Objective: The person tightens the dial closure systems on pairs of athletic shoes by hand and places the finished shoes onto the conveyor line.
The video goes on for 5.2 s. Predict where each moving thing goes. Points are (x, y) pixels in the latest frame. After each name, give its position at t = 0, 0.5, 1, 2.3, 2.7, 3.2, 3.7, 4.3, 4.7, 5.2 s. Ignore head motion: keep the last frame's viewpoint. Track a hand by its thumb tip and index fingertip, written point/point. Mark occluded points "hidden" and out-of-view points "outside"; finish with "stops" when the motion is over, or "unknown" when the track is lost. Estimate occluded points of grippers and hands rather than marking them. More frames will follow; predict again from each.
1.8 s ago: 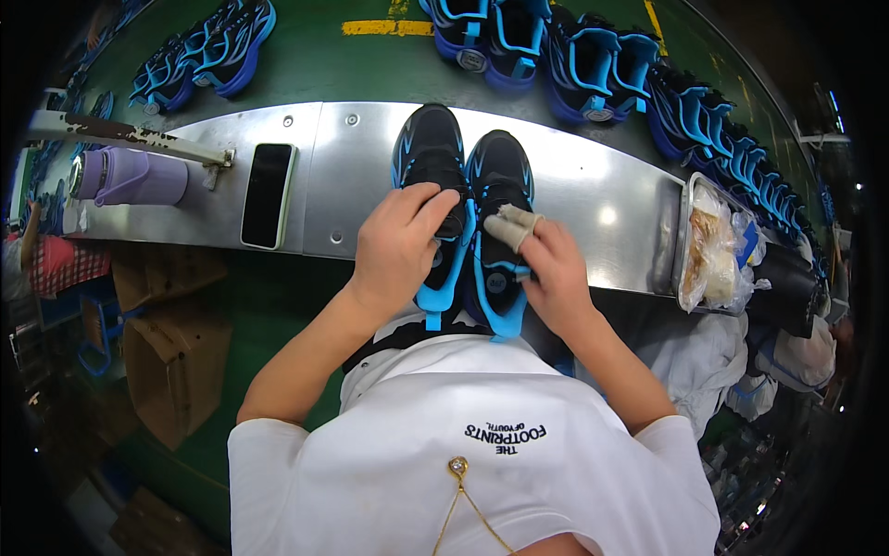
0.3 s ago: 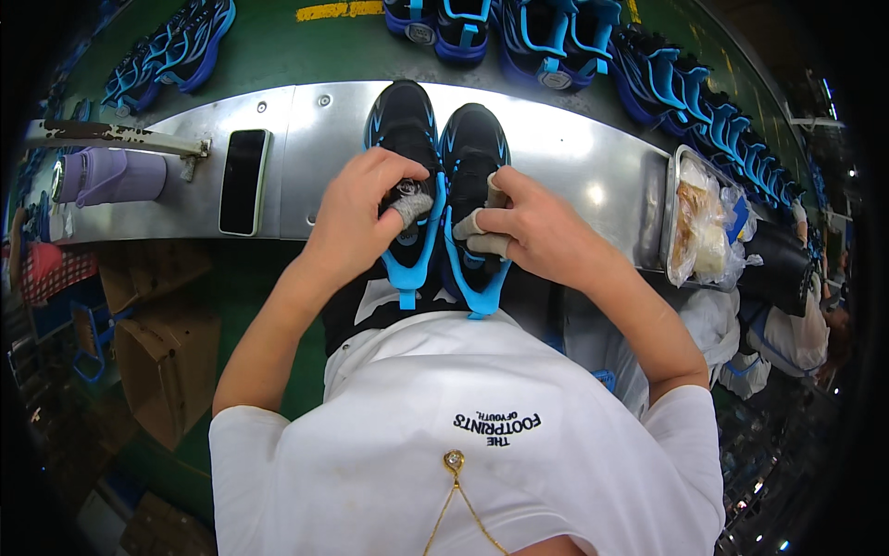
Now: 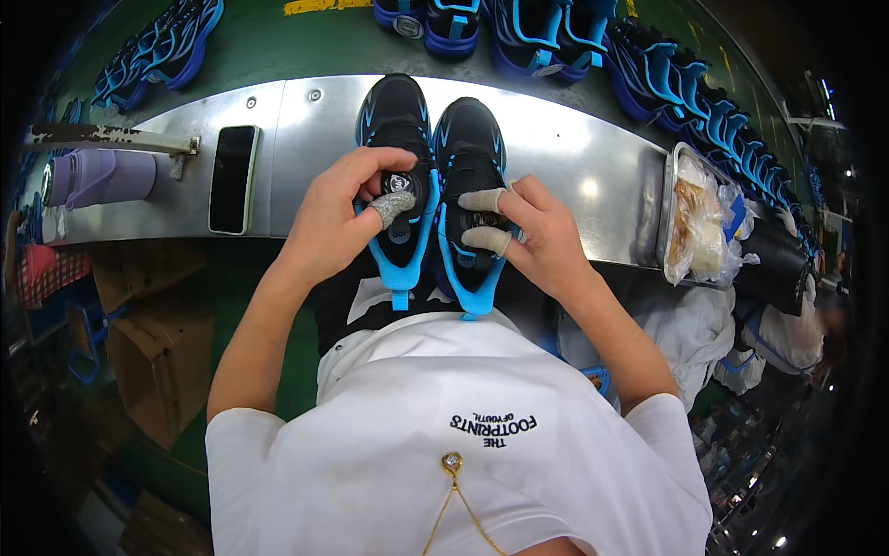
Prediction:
left hand: (396, 208)/(409, 169) (400, 202)/(407, 171) (399, 209)/(409, 168) (389, 209)/(405, 165) (392, 210)/(398, 161) (397, 200)/(404, 152) (345, 218)/(355, 213) (376, 228)/(395, 220) (375, 231)/(391, 219) (378, 226)/(399, 215)
right hand: (482, 240)/(469, 206) (491, 247)/(469, 198) (481, 255)/(464, 201) (482, 227)/(488, 153) (480, 194)/(474, 143) (474, 185)/(480, 167) (447, 165)/(429, 134) (403, 207)/(359, 170) (391, 204)/(355, 159) (413, 180)/(393, 123)

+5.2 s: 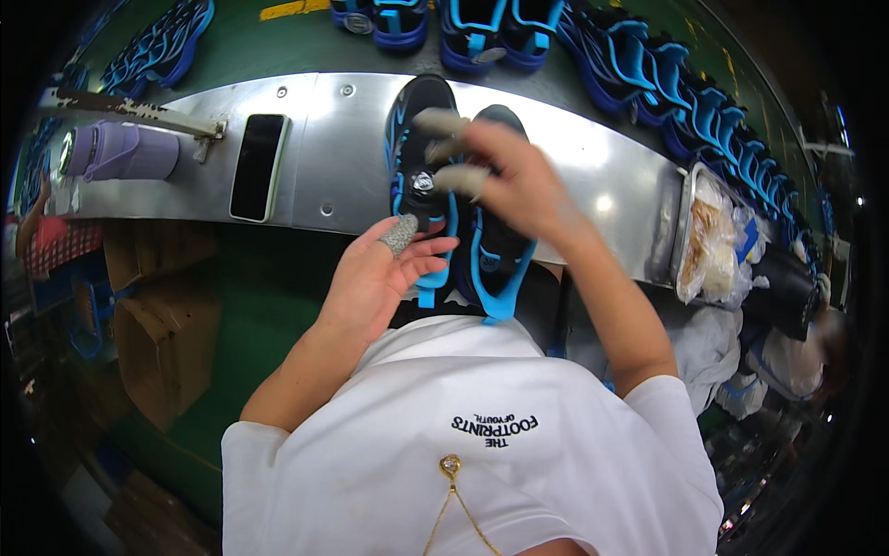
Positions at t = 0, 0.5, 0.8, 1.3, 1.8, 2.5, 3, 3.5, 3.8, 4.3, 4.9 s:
black and blue dial sneaker: (421, 181) (425, 158) (287, 81) outside (207, 7) stops
black and blue dial sneaker: (500, 211) (496, 198) (369, 137) outside (242, 9) stops
black and blue dial sneaker: (354, 14) (354, 14) (354, 14) (354, 14) outside (426, 118) (444, 145) (420, 162) (422, 167) (420, 177) (447, 178)
black and blue dial sneaker: (400, 22) (400, 22) (400, 22) (400, 22) outside (500, 167) (499, 195) (502, 199) (500, 194) (504, 207) (519, 202)
black and blue dial sneaker: (471, 33) (471, 33) (471, 33) (471, 33) (533, 11) (556, 18) stops
black and blue dial sneaker: (531, 32) (531, 32) (531, 32) outside (583, 9) (617, 43) stops
left hand: (407, 225)/(428, 216) (469, 257)/(458, 182) (292, 154)/(309, 86) outside outside (460, 212)/(442, 178) (408, 167)/(413, 113) (407, 217)/(440, 167) (416, 234)/(449, 184) (441, 202)/(450, 181) (436, 195)/(453, 154)
right hand: (446, 183)/(430, 125) (499, 237)/(493, 190) (573, 173)/(568, 139) (448, 56)/(473, 13) (546, 88)/(562, 54) (509, 230)/(498, 133) (511, 221)/(505, 179) (521, 230)/(506, 174) (505, 257)/(483, 210) (512, 258)/(493, 238) (526, 237)/(526, 203)

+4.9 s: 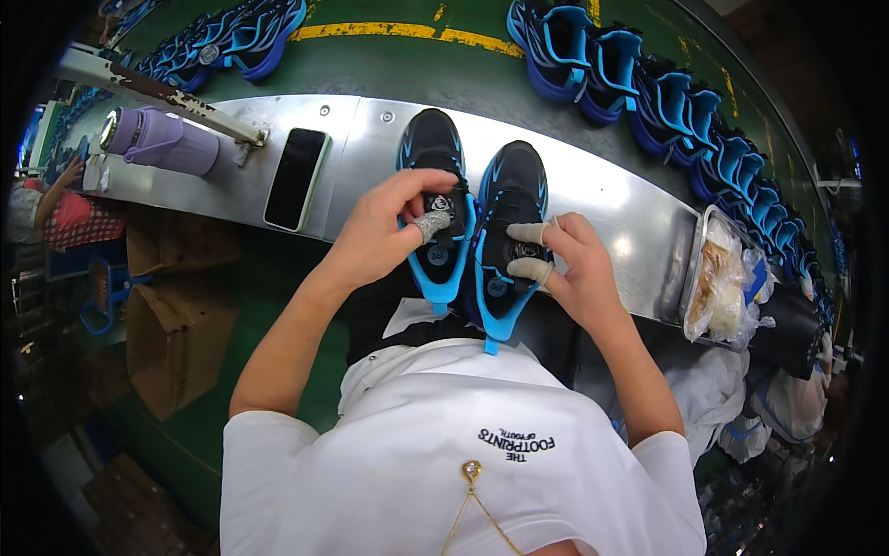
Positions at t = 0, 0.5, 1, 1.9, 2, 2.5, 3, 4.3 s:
black and blue dial sneaker: (435, 204) (442, 210) (446, 211) (459, 203) (459, 203) (459, 203) (450, 213) (450, 210)
black and blue dial sneaker: (511, 234) (517, 242) (520, 242) (526, 233) (526, 233) (526, 233) (522, 245) (533, 248)
left hand: (433, 224)/(450, 186) (445, 230)/(456, 196) (427, 224)/(452, 187) (510, 287)/(517, 270) (520, 275)/(528, 253) (447, 199)/(443, 157) (439, 230)/(461, 202) (466, 292)/(490, 286)
right hand: (519, 269)/(519, 235) (521, 285)/(510, 246) (523, 274)/(520, 225) (513, 328)/(494, 263) (512, 355)/(494, 274) (557, 256)/(558, 189) (516, 291)/(514, 236) (529, 282)/(527, 230)

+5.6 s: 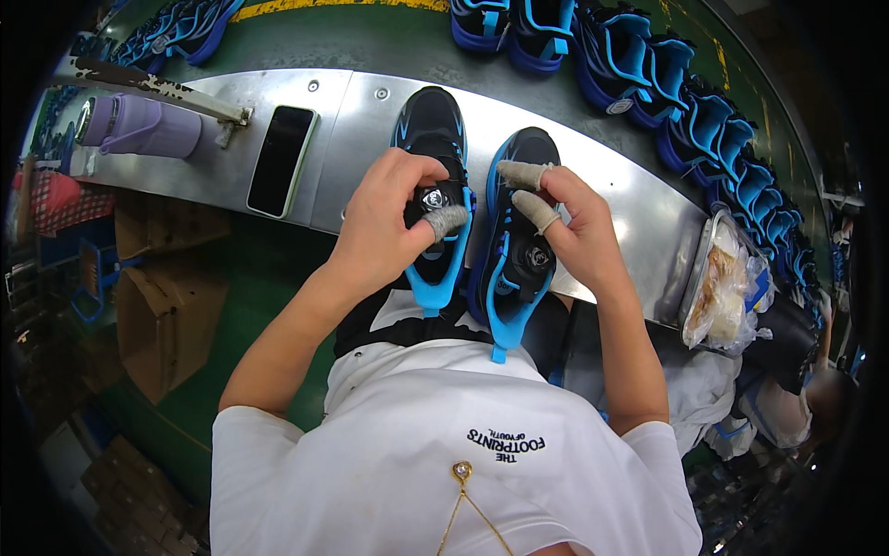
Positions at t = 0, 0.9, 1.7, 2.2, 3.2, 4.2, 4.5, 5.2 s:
black and blue dial sneaker: (431, 195) (427, 194) (427, 189) (440, 194) (451, 204) outside stops
black and blue dial sneaker: (521, 229) (515, 233) (520, 232) (528, 233) (533, 274) outside stops
black and blue dial sneaker: (479, 24) (479, 24) (479, 24) (479, 24) (479, 24) outside (469, 146) (486, 205)
black and blue dial sneaker: (542, 33) (542, 33) (542, 33) (542, 33) (542, 33) (520, 1) (563, 157) (574, 231)
left hand: (446, 219)/(451, 174) (417, 266)/(435, 258) (403, 261)/(427, 244) (444, 228)/(440, 195) (509, 313)/(510, 284) (461, 19)/(459, 6) (462, 253)/(472, 233) (477, 203)/(505, 165)
right hand: (520, 204)/(509, 171) (453, 223)/(423, 179) (492, 177)/(506, 113) (478, 231)/(453, 167) (507, 179)/(497, 151) (514, 41)/(507, 10) (557, 258)/(539, 227) (594, 205)/(599, 166)

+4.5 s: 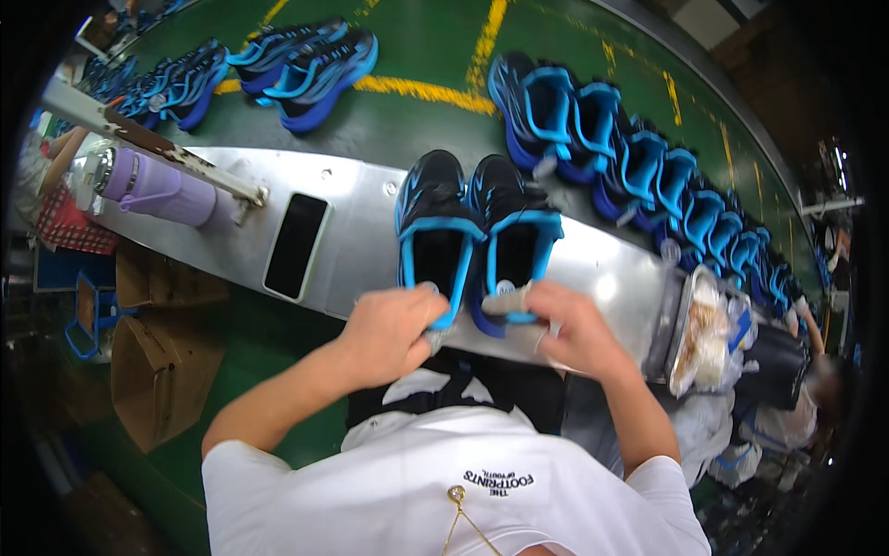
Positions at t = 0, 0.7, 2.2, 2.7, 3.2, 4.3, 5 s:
black and blue dial sneaker: (436, 236) (453, 293) (469, 306) (465, 303) (467, 310) (460, 306) (454, 303)
black and blue dial sneaker: (511, 243) (538, 323) (552, 338) (553, 344) (556, 344) stops
left hand: (432, 331)/(440, 314) (444, 286)/(467, 252) (440, 326)/(480, 298) (456, 322)/(477, 311) (461, 329)/(487, 296) (442, 325)/(468, 289) (516, 370)/(529, 358)
right hand: (518, 331)/(500, 305) (550, 280)/(551, 245) (511, 357)/(522, 310) (516, 339)/(513, 310) (536, 339)/(537, 317) (521, 347)/(527, 316) (531, 353)/(527, 315)

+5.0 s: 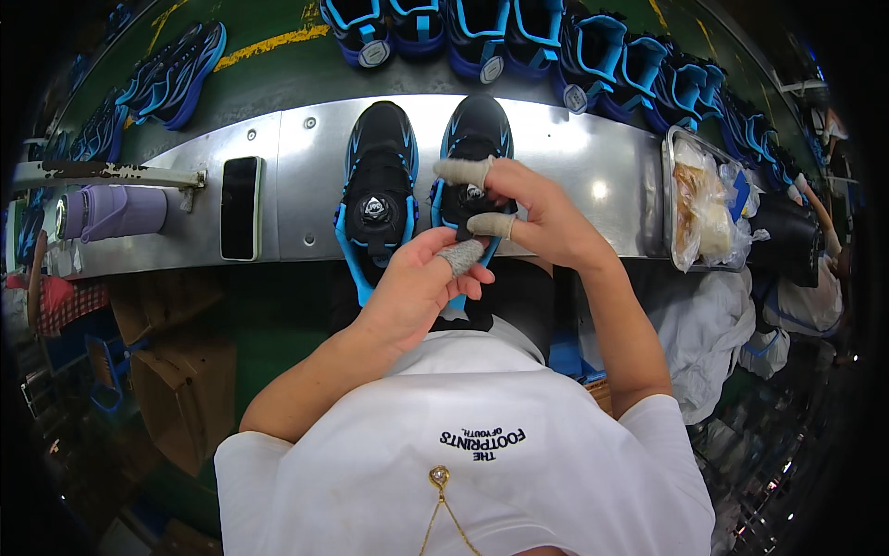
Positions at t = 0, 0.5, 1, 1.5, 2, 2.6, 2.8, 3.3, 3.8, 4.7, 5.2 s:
left hand: (462, 253)/(480, 238) (465, 242)/(485, 228) (462, 231)/(479, 226) (469, 237)/(483, 232) (466, 234)/(480, 234) (465, 237)/(480, 237) (465, 238)/(480, 240) (465, 235)/(479, 236) (463, 242)/(478, 245) (461, 225)/(461, 196) (456, 225)/(467, 193)
right hand: (474, 229)/(453, 187) (474, 218)/(466, 172) (486, 217)/(463, 183) (472, 229)/(456, 179) (475, 217)/(460, 162) (470, 218)/(453, 172) (476, 226)/(446, 186) (465, 218)/(449, 177) (467, 215)/(455, 164) (467, 241)/(466, 161) (477, 246)/(472, 163)

